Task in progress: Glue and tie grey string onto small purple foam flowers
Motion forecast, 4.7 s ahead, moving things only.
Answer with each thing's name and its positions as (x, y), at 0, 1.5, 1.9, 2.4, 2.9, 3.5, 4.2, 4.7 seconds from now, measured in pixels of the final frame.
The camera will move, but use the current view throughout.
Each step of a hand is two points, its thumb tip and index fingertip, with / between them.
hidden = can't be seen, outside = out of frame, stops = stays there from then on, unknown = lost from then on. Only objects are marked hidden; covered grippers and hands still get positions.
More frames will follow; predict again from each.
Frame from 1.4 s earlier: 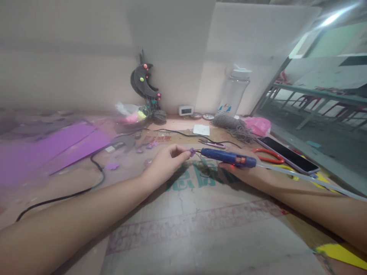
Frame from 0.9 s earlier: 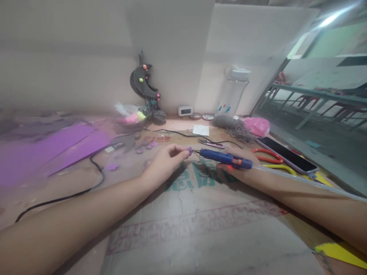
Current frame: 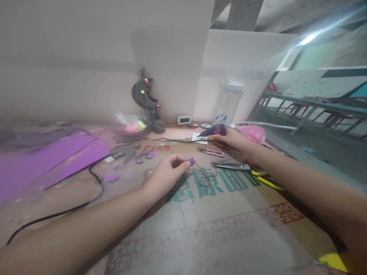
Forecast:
purple foam flower with grey string: (192, 161) (193, 164) (194, 164) (198, 169) (196, 167) (195, 167) (196, 171) (197, 172)
left hand: (193, 162)/(189, 166) (195, 164)/(191, 168) (195, 164)/(191, 168) (197, 168)/(194, 172) (196, 167)/(192, 171) (195, 166)/(191, 170) (194, 170)/(193, 165) (195, 170)/(198, 170)
right hand: (212, 137)/(214, 137) (224, 139)/(226, 136) (227, 133)/(227, 133) (197, 170)/(189, 158) (203, 157)/(199, 161) (205, 163)/(203, 165) (202, 167)/(201, 171) (202, 167)/(200, 170)

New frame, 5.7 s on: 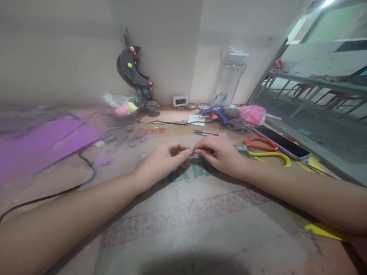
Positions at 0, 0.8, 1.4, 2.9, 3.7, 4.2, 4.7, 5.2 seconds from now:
purple foam flower with grey string: (192, 153) (191, 150) (192, 150) (191, 149) (192, 150) (191, 147) stops
small pink thread snips: (207, 134) (207, 134) (207, 134) (207, 134) (207, 134) (207, 134) (207, 133) (211, 122)
left hand: (193, 151)/(191, 156) (191, 148)/(190, 151) (192, 150)/(190, 153) (191, 145)/(191, 152) (179, 136)/(180, 142) (192, 151)/(193, 151) (189, 146)/(189, 151) (188, 147)/(185, 153)
right hand: (196, 151)/(194, 154) (195, 150)/(187, 145) (191, 149)/(194, 152) (193, 149)/(195, 153) (193, 147)/(196, 152) (193, 146)/(194, 151) (204, 134)/(202, 131) (212, 126)/(207, 122)

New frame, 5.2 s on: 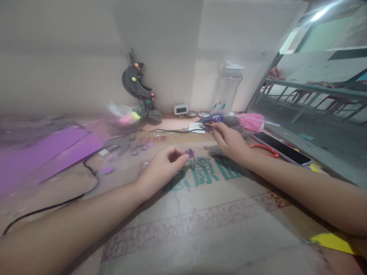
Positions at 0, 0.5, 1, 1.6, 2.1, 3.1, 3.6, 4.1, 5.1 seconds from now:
purple foam flower with grey string: (190, 154) (188, 153) (189, 157) (189, 158) (191, 154) (193, 156) (193, 155) (193, 157) (194, 162)
small pink thread snips: (210, 130) (200, 152) (199, 155) (199, 155) (201, 139) stops
left hand: (189, 155)/(186, 161) (185, 157)/(183, 161) (186, 160)/(185, 165) (188, 160)/(186, 165) (189, 155)/(187, 161) (186, 149)/(185, 158) (186, 151)/(190, 152) (190, 158)/(189, 163) (192, 156)/(194, 163)
right hand: (212, 134)/(207, 130) (201, 156)/(196, 142) (200, 158)/(195, 148) (200, 157)/(194, 148) (204, 143)/(199, 136) (196, 156)/(195, 160) (196, 155)/(196, 159) (198, 152)/(197, 161) (196, 158)/(196, 162)

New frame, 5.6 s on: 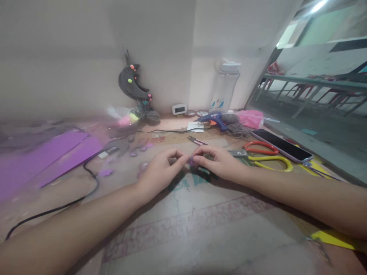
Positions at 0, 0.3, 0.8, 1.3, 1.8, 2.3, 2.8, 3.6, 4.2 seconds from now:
blue hot glue gun: (213, 119) (213, 119) (213, 119) (213, 119) (213, 119) (213, 119) (214, 119) (230, 103) (224, 151)
purple foam flower with grey string: (191, 161) (191, 160) (190, 157) (191, 155) (188, 151) (189, 152) (189, 153) (188, 152) (186, 152)
left hand: (188, 156)/(187, 164) (185, 151)/(189, 156) (190, 159)/(187, 166) (190, 159)/(189, 162) (186, 154)/(185, 159) stops
right hand: (193, 158)/(193, 163) (194, 157)/(194, 161) (193, 156)/(192, 160) (193, 158)/(193, 161) (193, 159)/(193, 163) (197, 154)/(198, 159) (222, 120)/(223, 120) (219, 113)/(223, 121) (213, 158)/(215, 156)

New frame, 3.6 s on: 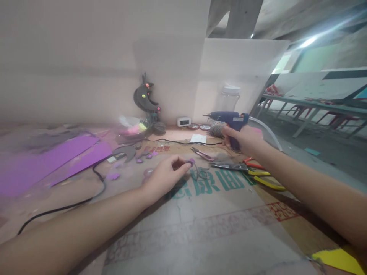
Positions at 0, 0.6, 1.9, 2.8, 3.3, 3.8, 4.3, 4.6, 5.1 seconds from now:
blue hot glue gun: (231, 121) (225, 164) (222, 168) stops
right hand: (221, 129)/(225, 135) (215, 170)/(217, 167) (213, 174)/(217, 172) (214, 172)/(220, 172) stops

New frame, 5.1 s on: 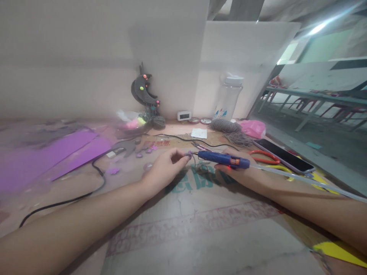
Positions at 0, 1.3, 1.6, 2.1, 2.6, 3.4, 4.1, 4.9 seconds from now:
blue hot glue gun: (224, 160) (223, 161) (233, 129) (214, 123) (213, 125) stops
purple foam flower with grey string: (189, 154) (188, 153) (189, 154) (190, 155) (189, 153) (191, 154) (192, 157) (196, 160)
left hand: (191, 157)/(187, 161) (188, 155)/(184, 159) (189, 156)/(185, 161) (190, 157)/(187, 162) (189, 156)/(187, 161) (192, 156)/(189, 161) (193, 159)/(190, 163) (196, 165)/(196, 164)
right hand: (215, 164)/(221, 165) (216, 167)/(222, 166) (226, 135)/(224, 145) (211, 127)/(215, 129) (222, 132)/(224, 135) (203, 158)/(200, 155) (203, 159)/(202, 164) (202, 159)/(200, 164)

